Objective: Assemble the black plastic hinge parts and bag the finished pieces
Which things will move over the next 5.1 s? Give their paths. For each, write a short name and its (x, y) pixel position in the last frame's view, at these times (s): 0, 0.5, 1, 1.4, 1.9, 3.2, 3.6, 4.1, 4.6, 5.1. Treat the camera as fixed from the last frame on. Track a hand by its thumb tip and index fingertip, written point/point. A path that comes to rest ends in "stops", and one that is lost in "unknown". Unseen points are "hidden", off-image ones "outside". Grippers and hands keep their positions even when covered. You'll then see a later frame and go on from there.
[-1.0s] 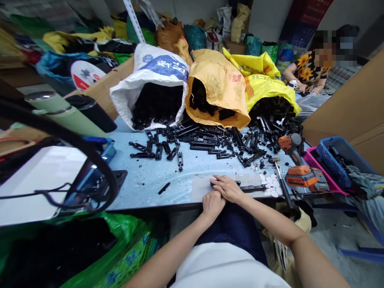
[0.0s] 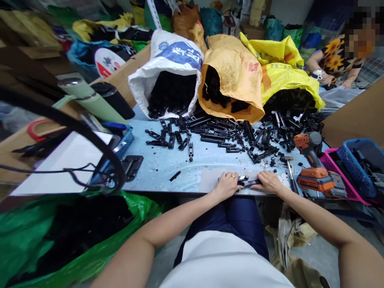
black plastic hinge assembly: (246, 182) (249, 239) (223, 149) stops
black plastic hinge channel: hidden hidden (248, 126) (230, 166) (235, 165) (227, 177) (231, 177) (224, 177) (227, 178) (229, 178)
short black hinge link: hidden hidden hidden (172, 141) (219, 165) (215, 167) (210, 172) (207, 178) (205, 180) (205, 180)
long black hinge arm: hidden hidden hidden hidden hidden hidden (261, 133) (240, 187) (237, 183) (238, 181)
left hand: (242, 186)/(237, 177) (227, 242)/(244, 230) (232, 153)/(227, 144) (179, 147)/(178, 145) (218, 169)/(222, 163) (219, 174)/(223, 164) (221, 176)/(227, 173) (231, 180)/(232, 175) (235, 189)/(231, 173) (234, 186)/(231, 174)
right hand: (249, 187)/(254, 180) (257, 232)/(235, 218) (245, 128)/(251, 125) (231, 170)/(234, 162) (231, 168)/(228, 161) (237, 155)/(236, 149) (255, 134)/(259, 133) (241, 189)/(246, 186) (238, 185)/(242, 183) (238, 182)/(242, 179)

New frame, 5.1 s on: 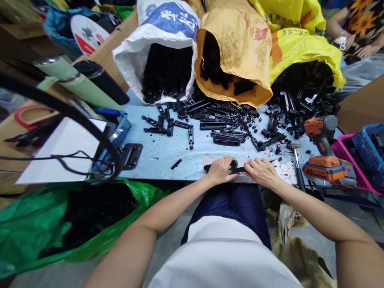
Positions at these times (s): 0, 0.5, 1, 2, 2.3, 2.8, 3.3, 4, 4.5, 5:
black plastic hinge channel: (232, 166) (231, 166) (233, 165) (232, 164) (233, 162) (234, 164) (240, 164) (251, 211) (234, 161) (231, 147)
short black hinge link: (208, 168) (207, 168) (224, 175) (223, 172) (224, 172) (226, 177) hidden hidden hidden hidden
long black hinge arm: (241, 170) (240, 170) (247, 172) (245, 172) (245, 172) (245, 172) (250, 169) hidden hidden hidden
black plastic hinge channel: (212, 126) (212, 126) (212, 126) (212, 126) (212, 126) (212, 126) (212, 126) (212, 126) (208, 125) (201, 112)
left hand: (238, 174)/(234, 162) (240, 177)/(234, 166) (242, 127)/(243, 126) (212, 161)/(215, 164) (215, 162)/(221, 159) (226, 170)/(229, 164) (239, 167)/(232, 162) unknown
right hand: (241, 171)/(246, 168) (242, 171)/(246, 168) (252, 168)/(252, 164) (247, 162)/(244, 162) (247, 164)/(243, 163) (248, 165)/(241, 165) (249, 172)/(257, 167) (243, 185)/(236, 166) (212, 124)/(213, 124) (206, 119)/(205, 115)

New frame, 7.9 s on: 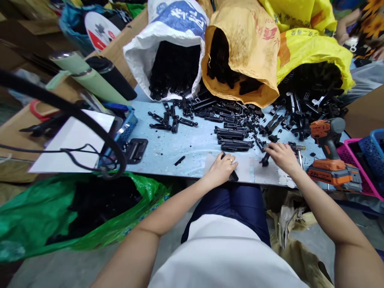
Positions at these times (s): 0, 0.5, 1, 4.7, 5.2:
short black hinge link: (223, 155) (216, 168) (215, 168) (228, 175) (228, 175)
long black hinge arm: (266, 157) (262, 152) (247, 176) (260, 177) (260, 177)
left hand: (230, 168)/(237, 166) (237, 169)/(236, 167) (245, 180)/(241, 166) (215, 164)/(214, 164) (211, 162)/(213, 162)
right hand: (273, 152)/(264, 150) (261, 160)/(264, 159) (249, 178)/(254, 175) unknown

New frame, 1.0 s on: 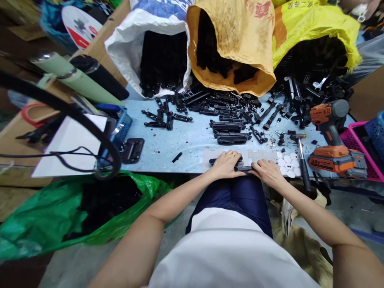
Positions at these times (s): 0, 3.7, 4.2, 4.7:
short black hinge link: (212, 162) (226, 168) stops
long black hinge arm: (246, 168) (258, 169) stops
left hand: (244, 173)/(240, 159) (213, 158)/(212, 158) (207, 156)/(211, 156) (220, 154)/(218, 154)

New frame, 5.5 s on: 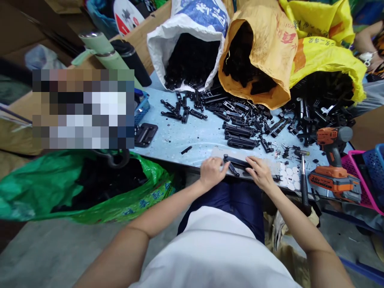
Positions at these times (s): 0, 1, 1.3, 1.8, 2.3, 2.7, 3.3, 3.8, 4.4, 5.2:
black plastic hinge channel: (238, 162) (250, 168) (256, 210) (240, 168) (241, 169) (260, 225) (242, 156) hidden hidden hidden
long black hinge arm: (264, 175) (260, 175) (271, 218) (250, 173) (251, 173) hidden hidden hidden hidden hidden
black plastic hinge channel: hidden hidden hidden hidden hidden hidden hidden (256, 86) (263, 95) (241, 152)
short black hinge link: hidden hidden hidden hidden hidden hidden (199, 113) (199, 113) (200, 113) (216, 130)
left hand: (230, 163)/(224, 163) (249, 166)/(239, 164) (247, 188)/(239, 194) (237, 159)/(226, 163) (238, 160)/(226, 165) (240, 217)/(251, 207) (242, 166)/(246, 153) (235, 126)/(235, 116) (197, 110)/(202, 110) (218, 132)/(219, 126)
right hand: (243, 167)/(239, 159) (261, 177)/(271, 180) (279, 205)/(271, 205) (242, 175)/(249, 165) (246, 178)/(253, 169) (279, 214)/(257, 207) (234, 137)/(235, 124) (254, 95)/(253, 88) (261, 102)/(262, 101) (241, 157)/(241, 147)

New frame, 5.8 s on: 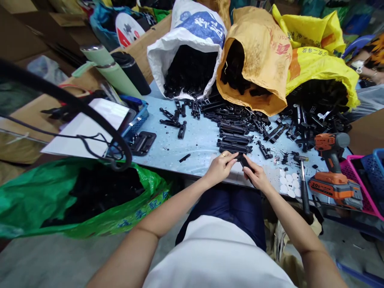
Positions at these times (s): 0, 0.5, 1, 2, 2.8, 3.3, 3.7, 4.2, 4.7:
black plastic hinge channel: (245, 163) (240, 160) (241, 162) (244, 168) (242, 169) (240, 171) (253, 172) (253, 172) (244, 170)
short black hinge link: (238, 157) (237, 158) (237, 160) hidden (216, 167) (215, 167) (221, 172) (228, 178) (227, 177)
long black hinge arm: hidden hidden hidden (278, 141) (246, 179) (246, 177) (258, 182) (264, 181) (264, 181)
small metal pin: hidden hidden hidden hidden hidden hidden hidden (286, 153) (274, 154)
left hand: (235, 160)/(239, 154) (234, 164)/(241, 153) (234, 162)/(242, 156) (231, 168)/(236, 163) (244, 188)/(241, 169) (245, 184)/(240, 172) (271, 149)/(272, 152) (233, 153)/(235, 154) (226, 164)/(226, 167)
right hand: (245, 168)/(241, 155) (238, 170)/(240, 153) (239, 174)/(241, 155) (282, 139)/(274, 137) (247, 183)/(250, 180) (249, 180)/(252, 177) (265, 178)/(263, 175) (287, 153)/(284, 150) (273, 155)/(272, 155)

